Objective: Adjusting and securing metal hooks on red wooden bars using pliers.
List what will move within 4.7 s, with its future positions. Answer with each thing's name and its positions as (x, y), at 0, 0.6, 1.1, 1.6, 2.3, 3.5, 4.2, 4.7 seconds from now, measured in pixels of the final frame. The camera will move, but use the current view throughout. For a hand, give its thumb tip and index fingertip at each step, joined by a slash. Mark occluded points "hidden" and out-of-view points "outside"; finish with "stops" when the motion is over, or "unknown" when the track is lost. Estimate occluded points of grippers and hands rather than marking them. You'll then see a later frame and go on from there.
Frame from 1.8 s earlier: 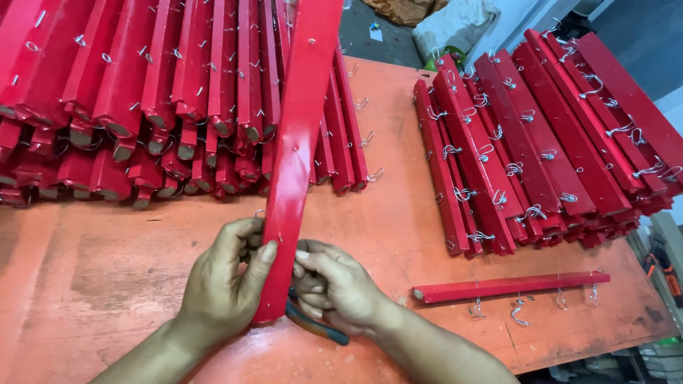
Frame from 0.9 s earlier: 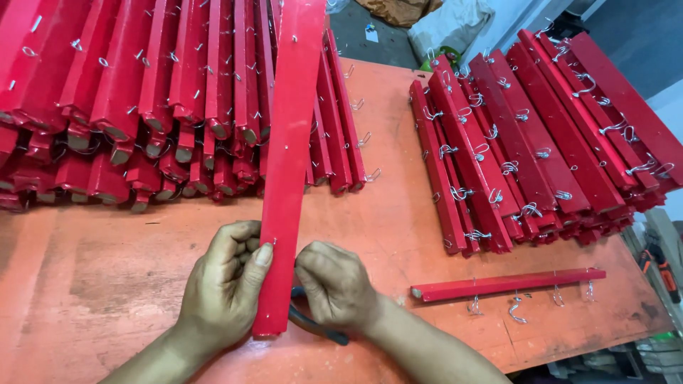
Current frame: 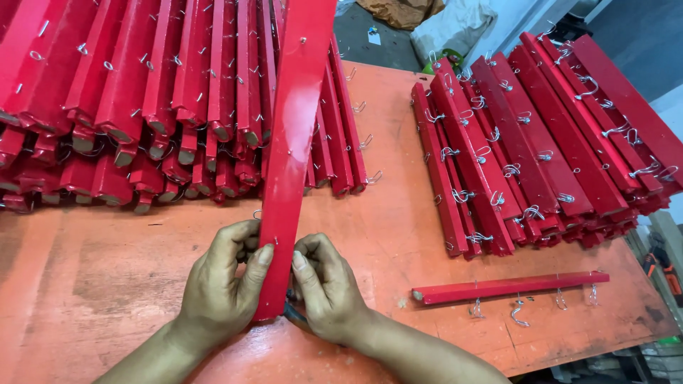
red wooden bar with metal hooks: (293, 133) (357, 152) (348, 181) (345, 183) (340, 190) (326, 195) (321, 200) (297, 229)
left hand: (267, 254)/(259, 222) (296, 267)/(292, 253) (305, 277)/(302, 259) (277, 270)/(286, 253) (269, 250)/(278, 252) (257, 228)/(260, 230) (252, 226)/(250, 206) (221, 89)/(236, 78)
right hand: (295, 257)/(294, 265) (311, 242)/(312, 225) (318, 234)/(308, 219) (325, 236)/(308, 219) (319, 243)/(304, 224) (308, 251)/(301, 231) (301, 257)/(295, 239) (286, 301)/(279, 273)

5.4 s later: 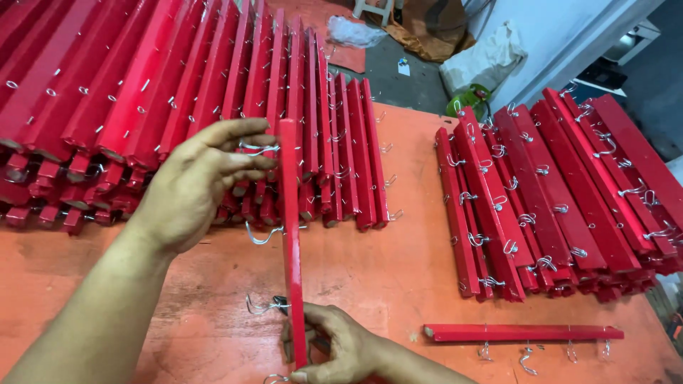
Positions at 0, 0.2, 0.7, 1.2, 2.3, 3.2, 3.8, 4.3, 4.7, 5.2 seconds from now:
red wooden bar with metal hooks: (296, 293) (291, 302) (283, 323) (278, 330) (269, 334) (282, 333) (284, 326) (295, 323) (312, 318) (312, 319)
pliers with teal and orange handles: (282, 304) (282, 304) (282, 304) (282, 304) (317, 308) (350, 222) (347, 227) (323, 244) (337, 253) (338, 251)
left hand: (237, 157)/(267, 127) (243, 157)/(272, 135) (252, 171)/(281, 146) (272, 199)/(288, 154) (275, 214)/(268, 178) (301, 217)/(293, 187) (297, 209)/(293, 184) (310, 194)/(309, 169) (292, 215)/(293, 192) (284, 226)/(300, 245)
right hand: (293, 376)/(279, 331) outside/(272, 310) outside/(282, 374) outside (321, 320)/(323, 310) (373, 231)/(340, 222) (350, 205)/(365, 249) (326, 248)/(315, 264) (312, 296)/(326, 267) (314, 299)/(325, 264)

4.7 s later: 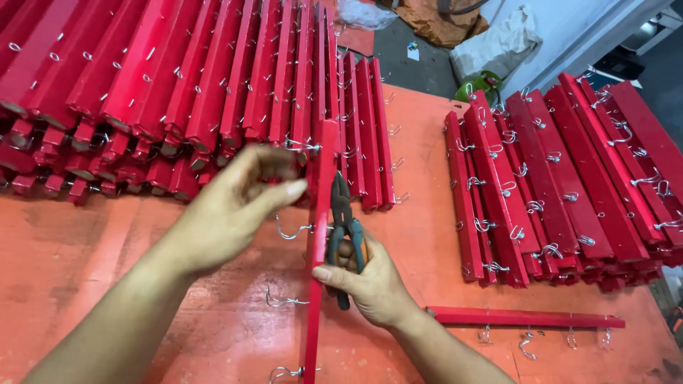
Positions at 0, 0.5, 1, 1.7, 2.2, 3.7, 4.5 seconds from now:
red wooden bar with metal hooks: (316, 293) (315, 295) (311, 296) (299, 302) (301, 302) (347, 233) (347, 225)
pliers with teal and orange handles: (345, 226) (347, 223) (341, 226) (371, 258) (367, 258) (378, 236) (372, 226)
left hand: (299, 188)/(299, 166) (289, 200)/(305, 221) (303, 229)/(323, 205) (324, 261)/(317, 224) (326, 262)/(317, 227) (306, 215)/(312, 222) (314, 226)/(297, 237)
right hand: (316, 272)/(330, 244) (318, 274)/(330, 241) (312, 278)/(325, 240) (388, 272)/(384, 286) (375, 250)/(389, 282) (339, 271)/(350, 240) (340, 252)/(347, 223)

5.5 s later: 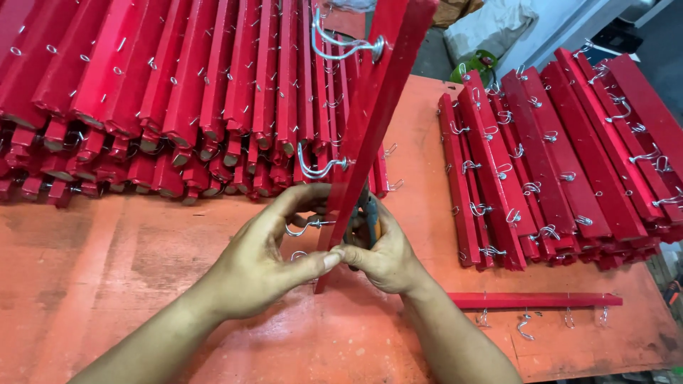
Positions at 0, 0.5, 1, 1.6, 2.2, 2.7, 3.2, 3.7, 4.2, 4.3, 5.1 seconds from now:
red wooden bar with metal hooks: (340, 218) (338, 224) (341, 224) (337, 226) (311, 218) (324, 217) (308, 210) (320, 199) (318, 213) (314, 212) (350, 203)
pliers with teal and orange handles: (368, 211) (369, 214) (369, 219) (364, 221) (385, 229) (384, 244) (349, 252) (365, 227) (370, 228) (380, 228) (383, 209)
left hand: (337, 254)/(337, 189) (348, 262)/(348, 196) (353, 251)/(349, 204) (342, 249)/(344, 219) (330, 248)/(328, 216) (339, 244)/(340, 213) (332, 238)/(326, 199) (317, 213)/(326, 167) (269, 191)/(307, 195) (285, 196)/(302, 192) (361, 268)/(370, 243)
right hand: (337, 252)/(331, 201) (331, 262)/(330, 202) (334, 260)/(334, 205) (332, 264)/(337, 217) (394, 246)/(382, 231) (394, 259)/(387, 251) (364, 242)/(348, 285) (363, 237)/(345, 228) (384, 263)/(347, 226) (394, 242)/(349, 222) (371, 195)/(345, 192)

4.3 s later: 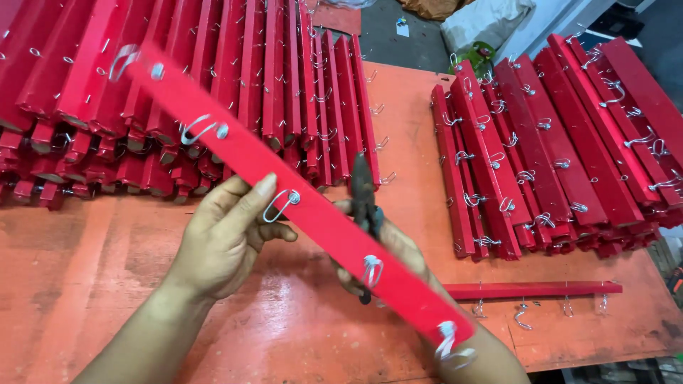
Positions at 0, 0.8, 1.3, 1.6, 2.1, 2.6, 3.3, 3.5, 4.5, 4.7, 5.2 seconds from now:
red wooden bar with metal hooks: (299, 201) (338, 193) (323, 249) (311, 266) (301, 271) (291, 286) (297, 305) (299, 307) (270, 289) (269, 286) (285, 283)
pliers with teal and orange handles: (367, 217) (371, 198) (358, 211) (340, 223) (328, 228) (317, 238) (367, 256) (357, 253) (304, 273) (305, 256) (308, 245)
left hand: (268, 185)/(286, 182) (342, 253)/(352, 228) (257, 190)/(304, 178) (265, 189)/(299, 177) (276, 213)/(280, 183) (229, 126)/(317, 137) (309, 184)/(311, 183) (312, 189)/(313, 188) (269, 165)/(275, 174) (253, 151)/(259, 167) (234, 151)/(243, 130)
right hand: (380, 229)/(337, 212) (358, 183)/(334, 182) (344, 212)/(327, 215) (322, 230)/(306, 241) (310, 242)/(304, 250) (298, 263)/(294, 257) (374, 263)/(350, 262) (367, 263)/(343, 264) (316, 250)/(307, 309) (310, 254)/(292, 272) (288, 275)/(291, 261)

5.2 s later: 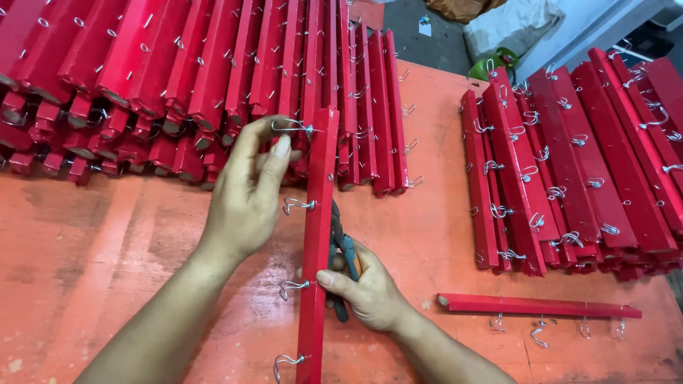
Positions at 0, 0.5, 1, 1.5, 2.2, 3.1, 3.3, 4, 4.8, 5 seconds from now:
red wooden bar with metal hooks: (314, 282) (313, 283) (315, 286) (304, 297) (307, 302) (312, 322) (317, 324) (313, 321) (310, 307) (312, 304)
pliers with teal and orange handles: (339, 245) (340, 247) (342, 249) (332, 255) (333, 257) (395, 198) (391, 188) (365, 191) (335, 254) (328, 271)
left hand: (283, 145)/(290, 124) (285, 124)/(280, 101) (252, 80)/(281, 94) (259, 28)/(321, 105) (283, 49)/(318, 120) (323, 107)/(320, 138) (334, 112)/(330, 139) (321, 109)/(324, 142) (259, 89)/(317, 126) (275, 101)/(326, 123)
right hand: (318, 274)/(319, 260) (318, 276)/(319, 259) (320, 281)/(322, 260) (310, 294)/(307, 263) (308, 300)/(310, 270) (408, 206)/(386, 212) (405, 194)/(377, 195) (374, 168)/(365, 212) (337, 272)/(332, 249) (326, 290)/(326, 259)

